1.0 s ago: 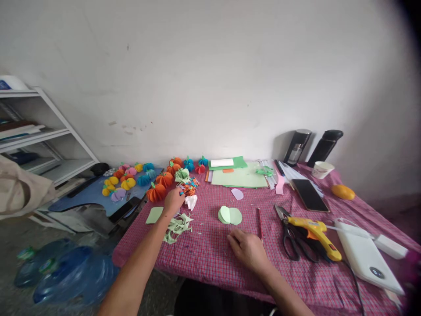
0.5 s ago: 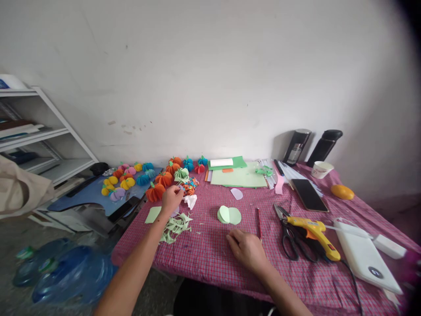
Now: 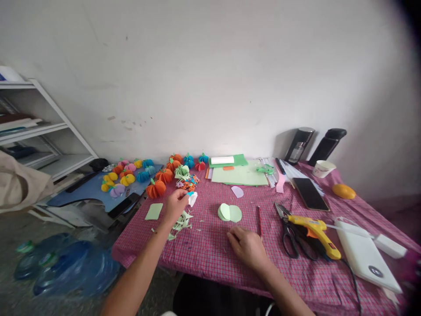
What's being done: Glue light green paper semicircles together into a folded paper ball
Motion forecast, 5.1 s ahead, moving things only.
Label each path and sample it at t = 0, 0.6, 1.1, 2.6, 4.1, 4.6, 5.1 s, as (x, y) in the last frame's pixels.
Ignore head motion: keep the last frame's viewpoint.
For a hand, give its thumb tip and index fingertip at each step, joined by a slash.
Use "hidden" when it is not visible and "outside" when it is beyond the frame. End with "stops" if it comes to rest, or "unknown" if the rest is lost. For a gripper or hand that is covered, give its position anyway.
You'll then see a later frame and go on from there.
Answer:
small blue paper scrap: (191, 194) (206, 201) (207, 202) (217, 223) (196, 201) stops
left hand: (188, 196)/(188, 195) (205, 202)/(203, 201) (205, 203)/(203, 204) (214, 221)/(217, 222) (260, 167)/(261, 170) (261, 167)/(265, 170) (269, 167)/(269, 171)
right hand: (229, 232)/(231, 240) (229, 232)/(231, 239) (229, 232)/(231, 240) (222, 221)/(222, 230) unknown

